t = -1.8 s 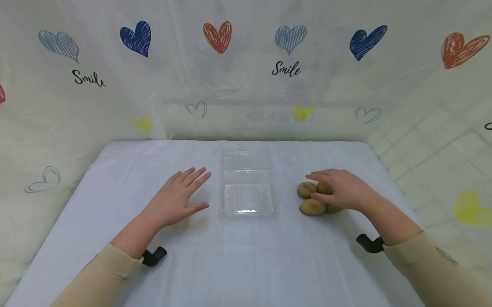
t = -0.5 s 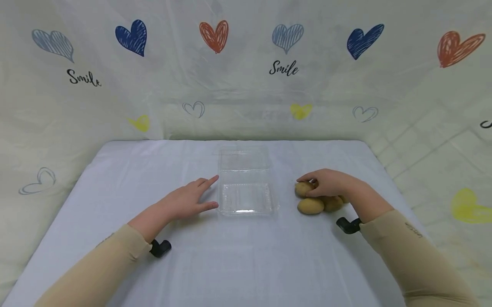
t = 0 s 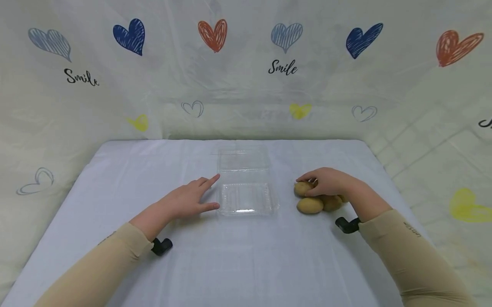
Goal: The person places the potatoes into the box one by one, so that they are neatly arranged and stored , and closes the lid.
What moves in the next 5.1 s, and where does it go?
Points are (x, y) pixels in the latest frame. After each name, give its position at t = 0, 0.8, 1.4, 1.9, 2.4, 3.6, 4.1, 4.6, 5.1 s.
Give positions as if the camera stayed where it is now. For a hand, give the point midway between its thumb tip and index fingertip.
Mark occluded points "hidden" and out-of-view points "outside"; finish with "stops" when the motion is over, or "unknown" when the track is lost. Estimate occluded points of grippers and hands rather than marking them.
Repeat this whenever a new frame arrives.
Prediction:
small oval potato: (304, 188) (300, 179) (288, 176) (276, 176) (261, 183) (233, 202) stops
right hand: (308, 189) (303, 180) (290, 177) (280, 177) (265, 185) (237, 202) (238, 204) (238, 200) (243, 190)

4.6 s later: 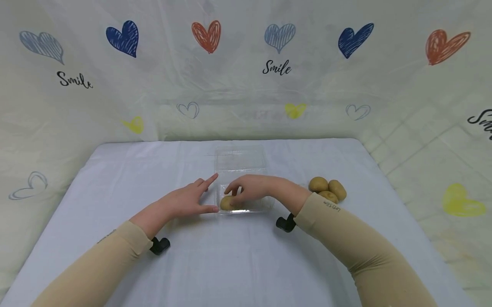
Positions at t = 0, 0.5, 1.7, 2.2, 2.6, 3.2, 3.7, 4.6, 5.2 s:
round potato: (318, 185) (318, 185) (318, 185) (318, 185) (317, 184) (314, 181) (307, 173) (255, 183) (244, 190)
right hand: (234, 200) (239, 189) (312, 178) (320, 181) (321, 184) (317, 180) (310, 174) (259, 183) (248, 191)

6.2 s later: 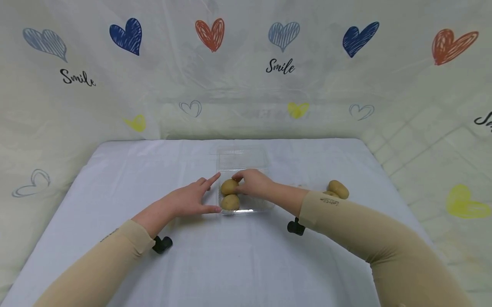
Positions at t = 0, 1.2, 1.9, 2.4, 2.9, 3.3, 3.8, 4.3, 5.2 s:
long oval potato: (308, 204) (308, 204) (308, 204) (308, 204) (308, 204) (308, 204) (308, 204) (308, 204) (299, 184)
right hand: (239, 186) (239, 188) (241, 185) (252, 178) (280, 178) (306, 187) (314, 201) (313, 205) (304, 185)

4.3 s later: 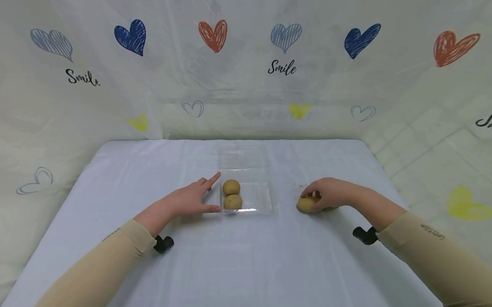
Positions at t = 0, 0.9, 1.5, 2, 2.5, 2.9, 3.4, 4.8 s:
long oval potato: (309, 204) (300, 184) (276, 183) (259, 196) (256, 202) stops
right hand: (314, 205) (305, 185) (282, 185) (263, 197) (261, 198) (261, 201) (258, 205) (298, 186)

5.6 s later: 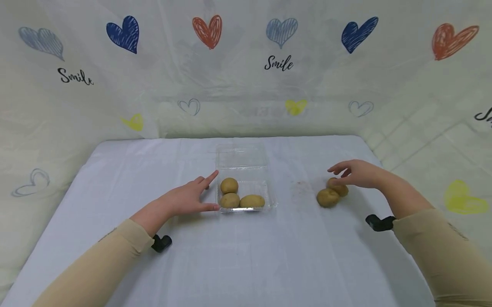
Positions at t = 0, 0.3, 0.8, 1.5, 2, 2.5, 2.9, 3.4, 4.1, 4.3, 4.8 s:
plump oval potato: (337, 187) (337, 187) (337, 186) (340, 185) (343, 185) (345, 185) (346, 180) (331, 169) (280, 168) (268, 171) (253, 181)
right hand: (336, 179) (341, 182) (341, 184) (344, 179) (348, 181) (350, 182) (351, 178) (337, 167) (286, 164) (274, 168) (257, 179)

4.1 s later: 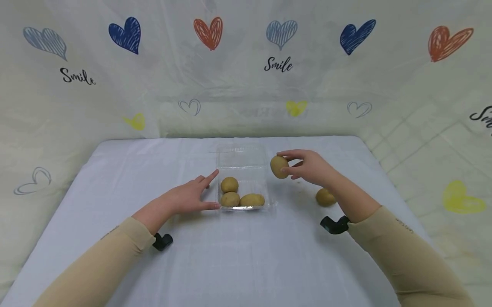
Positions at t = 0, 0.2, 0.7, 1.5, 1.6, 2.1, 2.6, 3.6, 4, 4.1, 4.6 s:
plump oval potato: (280, 167) (268, 170) (253, 180) (250, 184) (249, 184) stops
right hand: (286, 164) (273, 168) (257, 179) (253, 182) (253, 182) (253, 182) (252, 183) (263, 177) (281, 176) (287, 176) (315, 182)

